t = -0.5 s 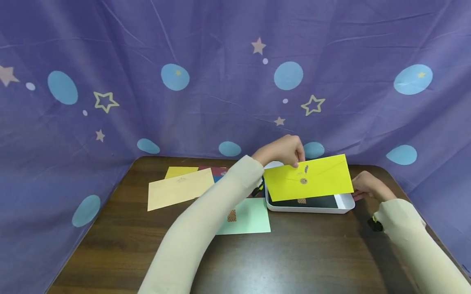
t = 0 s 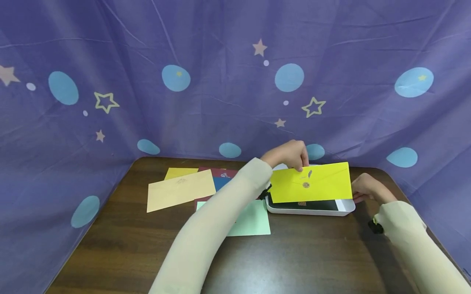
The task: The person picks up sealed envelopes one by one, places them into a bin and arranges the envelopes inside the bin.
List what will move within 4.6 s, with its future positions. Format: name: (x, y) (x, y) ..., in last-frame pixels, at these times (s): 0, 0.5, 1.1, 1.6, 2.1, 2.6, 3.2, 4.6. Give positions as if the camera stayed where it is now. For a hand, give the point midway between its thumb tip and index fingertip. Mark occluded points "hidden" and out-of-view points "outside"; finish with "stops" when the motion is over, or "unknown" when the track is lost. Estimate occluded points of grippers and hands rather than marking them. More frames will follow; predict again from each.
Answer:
bright yellow envelope: (311, 183) (307, 188) (303, 190) (302, 189) (300, 189) (302, 190) (305, 193) (305, 196)
left hand: (300, 169) (300, 174) (298, 177) (289, 175) (281, 169) (282, 170) (286, 175) (284, 176)

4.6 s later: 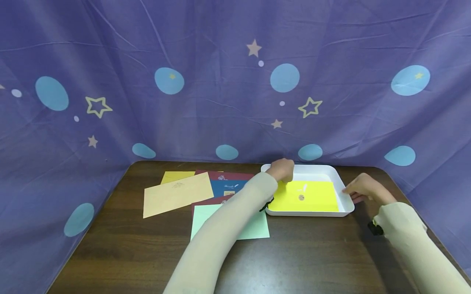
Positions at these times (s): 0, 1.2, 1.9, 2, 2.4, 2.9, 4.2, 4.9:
mint green envelope: (249, 224) (249, 224) (249, 224) (249, 224) (249, 224) (249, 224) (249, 224) (223, 227)
left hand: (282, 177) (283, 176) (273, 172) (270, 169) (260, 167) (240, 179) (220, 209) (218, 213)

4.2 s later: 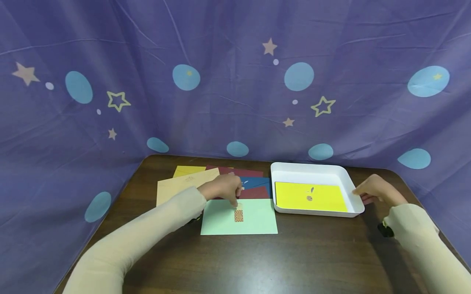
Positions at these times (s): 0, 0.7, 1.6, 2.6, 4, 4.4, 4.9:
left hand: (230, 204) (228, 208) (229, 207) (229, 207) (224, 203) (223, 201) (222, 198)

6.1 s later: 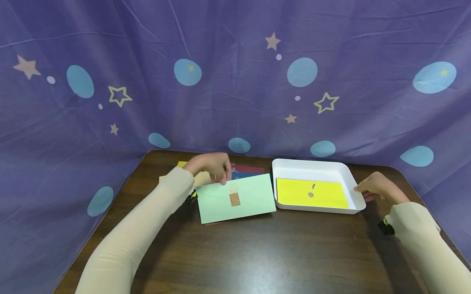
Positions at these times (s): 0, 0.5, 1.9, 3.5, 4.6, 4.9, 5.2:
mint green envelope: (235, 198) (240, 189) (291, 163) (315, 180) (315, 189) stops
left hand: (221, 182) (225, 172) (267, 151) (298, 164) (303, 170) (303, 170) (299, 171)

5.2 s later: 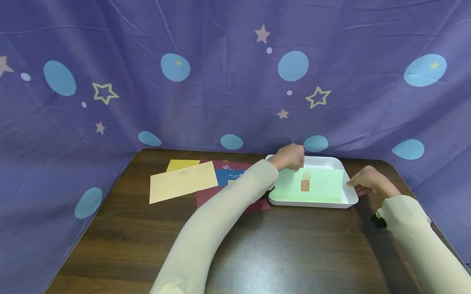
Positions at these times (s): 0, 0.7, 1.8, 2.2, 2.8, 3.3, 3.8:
left hand: (292, 167) (285, 164) (286, 164) (287, 164) (287, 165) (285, 164) (274, 159)

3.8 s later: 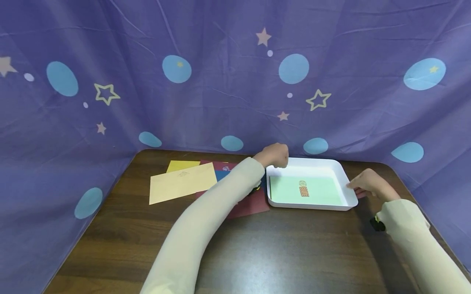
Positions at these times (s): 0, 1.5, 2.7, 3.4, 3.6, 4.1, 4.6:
maroon envelope: (245, 205) (245, 205) (230, 203) stops
left hand: (274, 161) (228, 182) (223, 194) stops

